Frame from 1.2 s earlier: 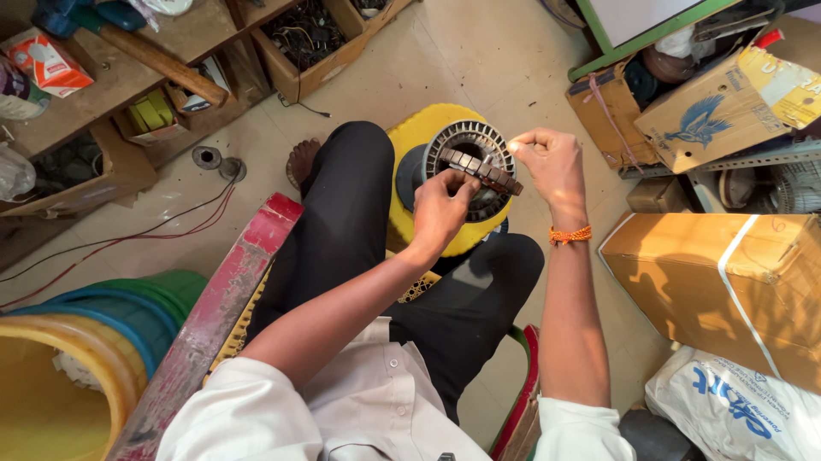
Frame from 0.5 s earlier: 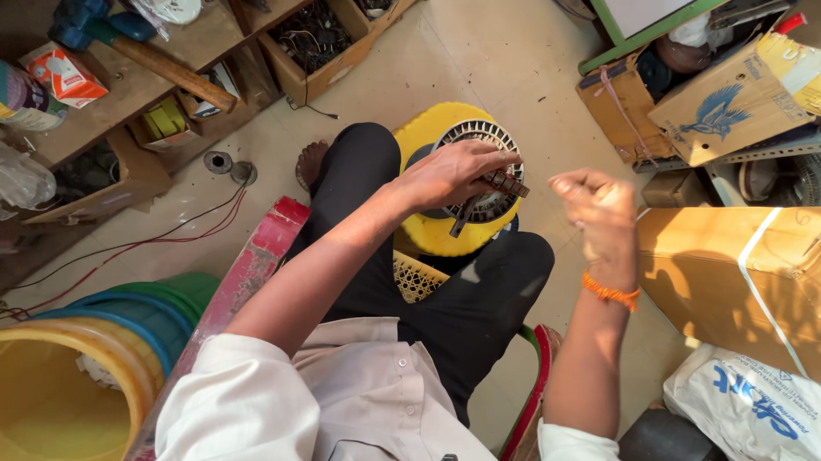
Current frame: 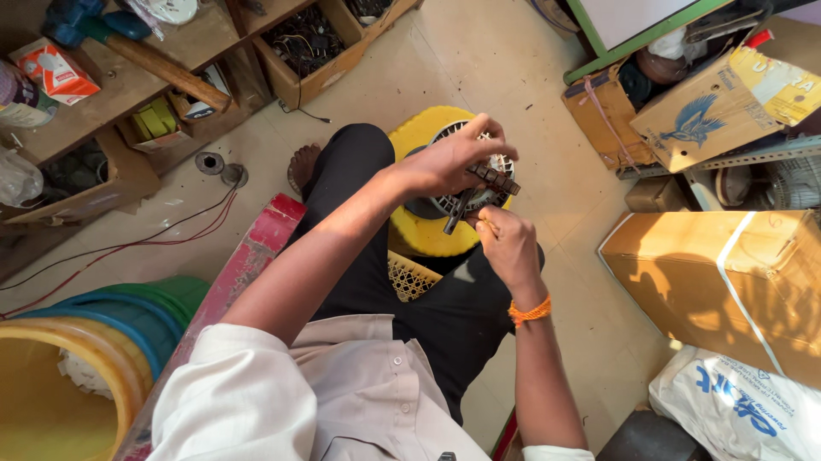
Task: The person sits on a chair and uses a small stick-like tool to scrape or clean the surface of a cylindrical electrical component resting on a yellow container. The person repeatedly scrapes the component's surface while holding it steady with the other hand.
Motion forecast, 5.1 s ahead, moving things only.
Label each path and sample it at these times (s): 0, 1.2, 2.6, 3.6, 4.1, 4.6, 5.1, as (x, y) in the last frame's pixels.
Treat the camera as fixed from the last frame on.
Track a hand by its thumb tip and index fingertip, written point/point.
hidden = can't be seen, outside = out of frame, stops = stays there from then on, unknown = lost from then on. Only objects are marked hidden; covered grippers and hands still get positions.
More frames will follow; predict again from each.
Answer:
thin copper wire: (485, 220) (506, 152) (514, 209) (492, 222) (495, 162) (519, 156) (510, 191)
left hand: (483, 187)/(512, 164) (474, 185)/(472, 190) (490, 194)/(501, 170) (462, 215)/(468, 203) (474, 186)/(469, 196) (489, 195)/(506, 163) (487, 189)/(502, 174)
right hand: (479, 220)/(479, 217) (510, 153)/(512, 155) (516, 209)/(516, 209) (494, 222)/(497, 217) (502, 161)/(506, 162) (526, 157)/(525, 157) (512, 193)/(513, 188)

